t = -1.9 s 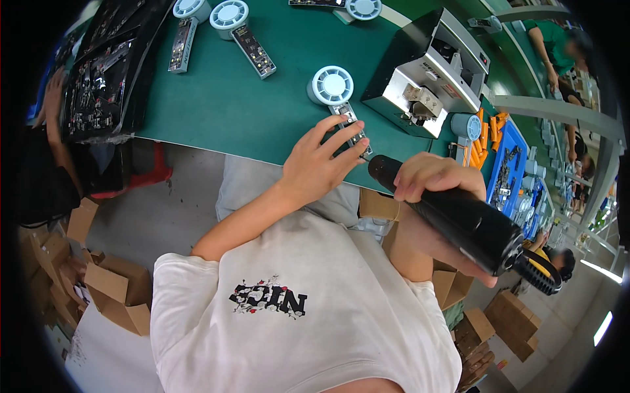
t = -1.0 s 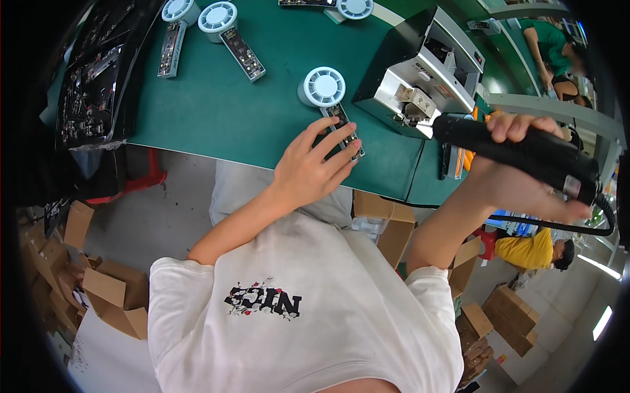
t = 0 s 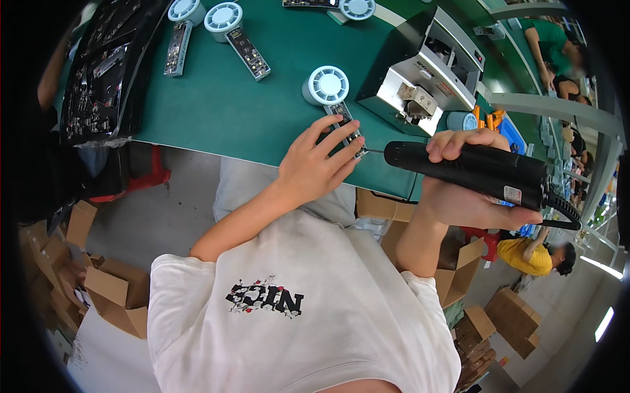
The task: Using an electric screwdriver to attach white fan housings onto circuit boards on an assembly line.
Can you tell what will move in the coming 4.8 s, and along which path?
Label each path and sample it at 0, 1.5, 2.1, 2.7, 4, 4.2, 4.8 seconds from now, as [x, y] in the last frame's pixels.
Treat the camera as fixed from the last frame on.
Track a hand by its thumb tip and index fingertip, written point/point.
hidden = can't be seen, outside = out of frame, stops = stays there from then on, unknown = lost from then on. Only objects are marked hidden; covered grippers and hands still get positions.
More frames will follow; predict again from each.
black electric screwdriver: [469, 170] [471, 120] [446, 104] [429, 104] [561, 204] [560, 216] [537, 122]
pale blue handheld fan with circuit board: hidden hidden hidden hidden [448, 10] [448, 11] [330, 107]
left hand: [352, 158]/[360, 143] [353, 159]/[361, 142] [354, 159]/[358, 142] [353, 160]/[358, 143] [444, 10]/outside [439, 8]/outside [338, 127]/[318, 130]
right hand: [533, 238]/[481, 138] [560, 208]/[480, 74] [550, 193]/[446, 55] [518, 202]/[409, 65] [584, 252]/[580, 210] [579, 265]/[576, 218] [589, 186]/[536, 90]

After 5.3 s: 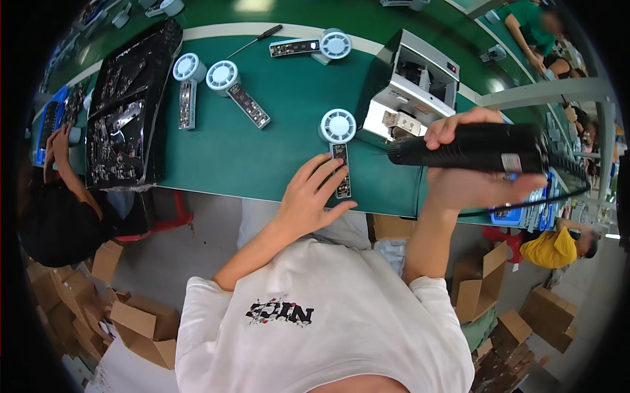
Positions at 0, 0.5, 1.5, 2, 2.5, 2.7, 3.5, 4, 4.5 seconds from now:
black electric screwdriver: [471, 148] [431, 133] [425, 131] [440, 165] [452, 205] [457, 216] [448, 157] [426, 138] [420, 143]
left hand: [349, 199]/[344, 170] [347, 199]/[346, 172] [347, 198]/[345, 171] [342, 175]/[332, 158] [345, 181]/[343, 172] [343, 188]/[345, 180] [348, 188]/[342, 170] stops
right hand: [546, 204]/[473, 112] [521, 186]/[431, 95] [517, 185]/[420, 94] [547, 231]/[448, 115] [548, 290]/[474, 166] [557, 289]/[484, 178] [545, 228]/[457, 109] [522, 198]/[425, 96] [499, 215]/[406, 111]

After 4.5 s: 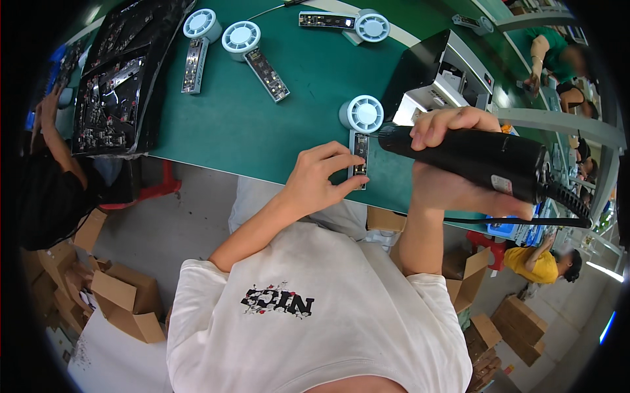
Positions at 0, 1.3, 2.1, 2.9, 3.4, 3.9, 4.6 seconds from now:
black electric screwdriver: [467, 157] [471, 214] [526, 178] [521, 154] [484, 207] [477, 198] [520, 162]
left hand: [362, 179]/[360, 162] [377, 161]/[374, 149] stops
right hand: [522, 242]/[460, 121] [521, 285]/[481, 184] [575, 254]/[552, 150] [577, 234]/[533, 132] [538, 271]/[501, 182] [527, 259]/[488, 175] [572, 237]/[534, 132]

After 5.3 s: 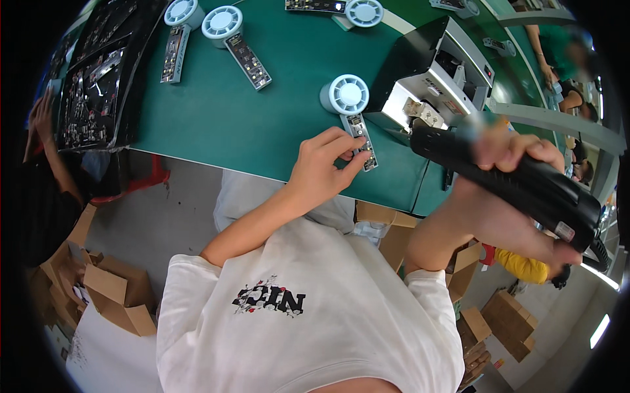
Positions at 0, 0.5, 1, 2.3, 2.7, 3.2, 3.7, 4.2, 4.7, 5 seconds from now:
black electric screwdriver: [507, 184] [465, 135] [463, 140] [558, 218] [560, 220] [548, 184] [509, 181] [473, 167] [454, 155] [451, 159]
pale blue handheld fan with circuit board: [351, 114] [351, 114] [351, 114] outside outside outside hidden hidden hidden hidden
pale blue handheld fan with circuit board: hidden hidden hidden [466, 17] [471, 22] [372, 68] [333, 126] stops
right hand: [568, 277]/[540, 148] [553, 226]/[472, 87] [541, 238]/[458, 93] [574, 271]/[578, 222] [580, 265]/[577, 226] [578, 245]/[562, 156] [551, 254]/[526, 152] [543, 261]/[489, 122] [522, 252]/[457, 106] [514, 260]/[440, 109]

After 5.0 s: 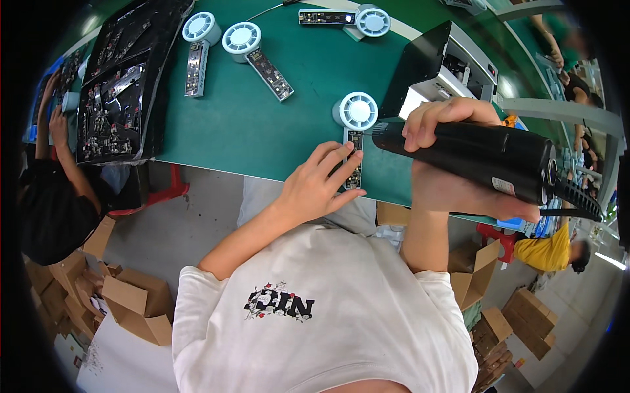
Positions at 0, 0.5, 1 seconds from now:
black electric screwdriver: [466, 155] [462, 168] [536, 144]
left hand: [359, 190]/[359, 155] [356, 191]/[361, 156] [381, 179]/[372, 150]
right hand: [528, 243]/[453, 112] [522, 257]/[452, 137] [593, 218]/[549, 118]

